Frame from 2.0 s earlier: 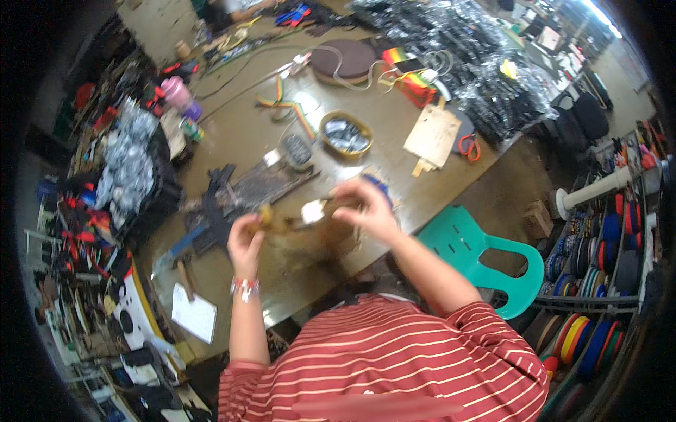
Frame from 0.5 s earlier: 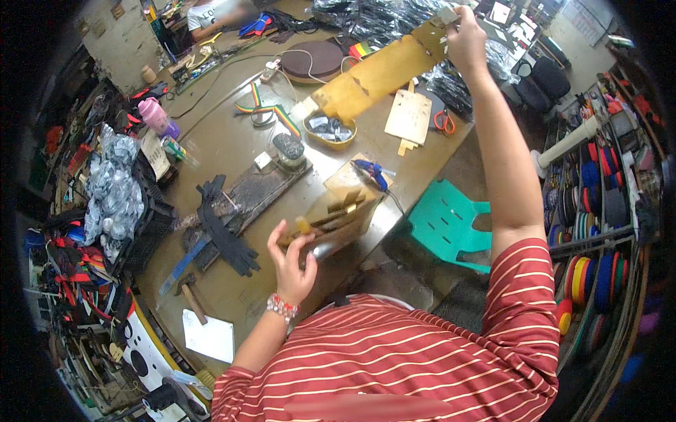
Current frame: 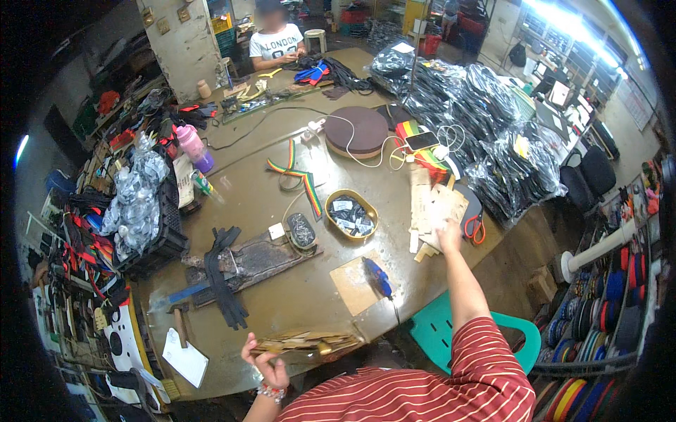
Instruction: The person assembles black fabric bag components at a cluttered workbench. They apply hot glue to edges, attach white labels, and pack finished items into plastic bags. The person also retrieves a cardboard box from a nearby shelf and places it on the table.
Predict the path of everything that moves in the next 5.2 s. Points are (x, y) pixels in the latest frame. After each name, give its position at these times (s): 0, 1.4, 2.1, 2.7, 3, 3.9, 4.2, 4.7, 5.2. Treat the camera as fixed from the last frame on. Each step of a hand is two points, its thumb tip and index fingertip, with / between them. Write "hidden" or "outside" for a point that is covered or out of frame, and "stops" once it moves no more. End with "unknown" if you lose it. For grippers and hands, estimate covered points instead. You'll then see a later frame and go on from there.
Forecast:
plastic sleeve of cardboard patterns: (308, 344) (313, 333) (312, 331) (303, 337) (346, 321) hidden hidden hidden (172, 400)
wide cardboard pattern sheet: (441, 214) (328, 326) (295, 319) hidden hidden hidden hidden hidden hidden
left hand: (279, 360)/(273, 354) (284, 340)/(284, 316) (283, 340)/(277, 336) (297, 357)/(278, 344) (326, 344)/(313, 322) unknown
right hand: (431, 233)/(442, 223) (371, 355)/(350, 348) (339, 294)/(331, 259) (323, 348)/(322, 338) (377, 280)/(375, 273) (212, 388)/(212, 387) (199, 403)/(200, 403) unknown

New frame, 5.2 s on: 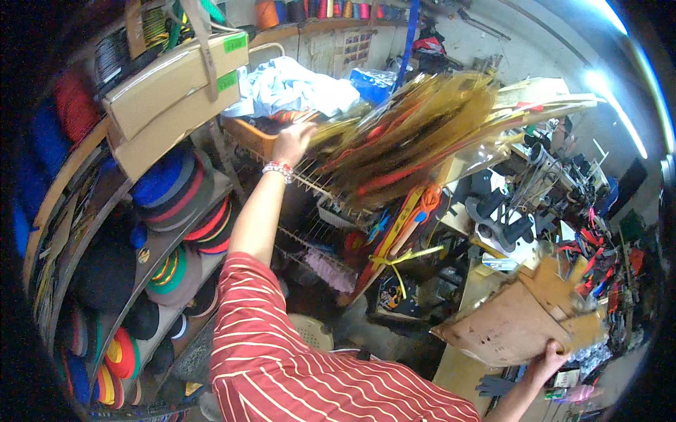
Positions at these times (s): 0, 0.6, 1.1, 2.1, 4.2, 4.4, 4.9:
plastic sleeve of cardboard patterns: (518, 320) (527, 306) (522, 300) (271, 58) hidden hidden hidden
narrow yellowish pattern packet: (333, 132) (322, 15) (283, 64) hidden hidden hidden hidden
left hand: (316, 130)/(313, 116) outside (251, 81)/(247, 84) (267, 67)/(234, 56) (545, 374)/(554, 376) (550, 368)/(553, 371) (557, 353)/(560, 360)
right hand: (551, 343)/(565, 335) (562, 340)/(574, 338) (561, 328)/(575, 321) (458, 295)/(452, 289) (497, 413)/(500, 415) (502, 413)/(505, 413) outside

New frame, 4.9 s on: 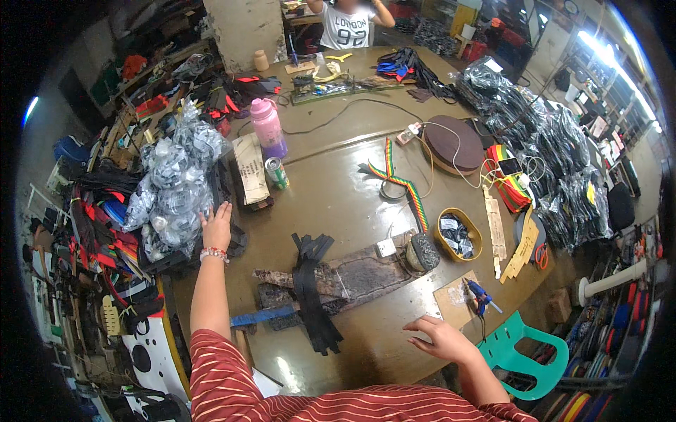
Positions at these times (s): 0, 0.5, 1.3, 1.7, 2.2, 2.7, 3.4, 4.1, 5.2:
green drink can: (277, 173) (277, 173) (277, 173) (277, 173) (277, 173) (277, 173) (289, 189) (553, 369) (439, 355)
cardboard piece with handwriting: (250, 168) (250, 168) (250, 168) (250, 168) (254, 171) (252, 188) (243, 185) stops
left hand: (222, 222)/(228, 204) (254, 326)/(248, 314) (285, 355)/(279, 345) (293, 359)/(286, 347) (296, 363)/(289, 351) (294, 362)/(287, 350) (286, 361)/(280, 349) (289, 344)/(281, 331) (358, 386)/(359, 383)
right hand: (409, 343)/(405, 329) (353, 272)/(347, 263) (317, 247)/(314, 250) (284, 187)/(295, 195) (272, 190)/(280, 187) (273, 209)/(281, 206) (300, 196)/(298, 174) (548, 367)/(565, 364) (431, 364)/(443, 346)

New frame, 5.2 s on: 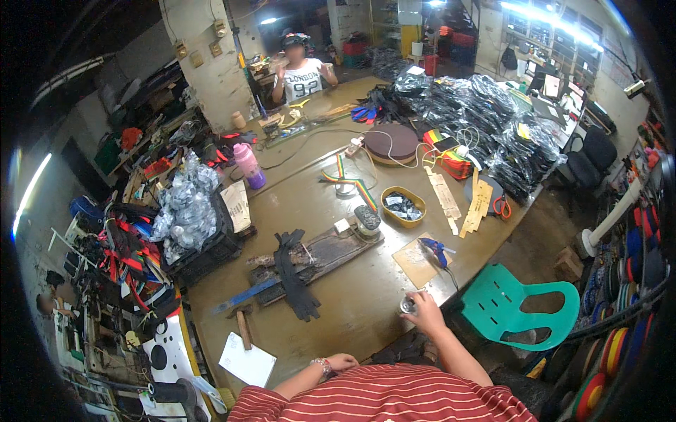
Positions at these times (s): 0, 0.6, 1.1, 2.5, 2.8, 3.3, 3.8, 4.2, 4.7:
right hand: (405, 318)/(410, 297) (391, 322)/(391, 304) (401, 336)/(395, 323) (398, 333)/(395, 319) (400, 329)/(400, 313) (400, 327)/(400, 310) (400, 326)/(400, 311) (399, 324)/(402, 306) (402, 319)/(408, 300)

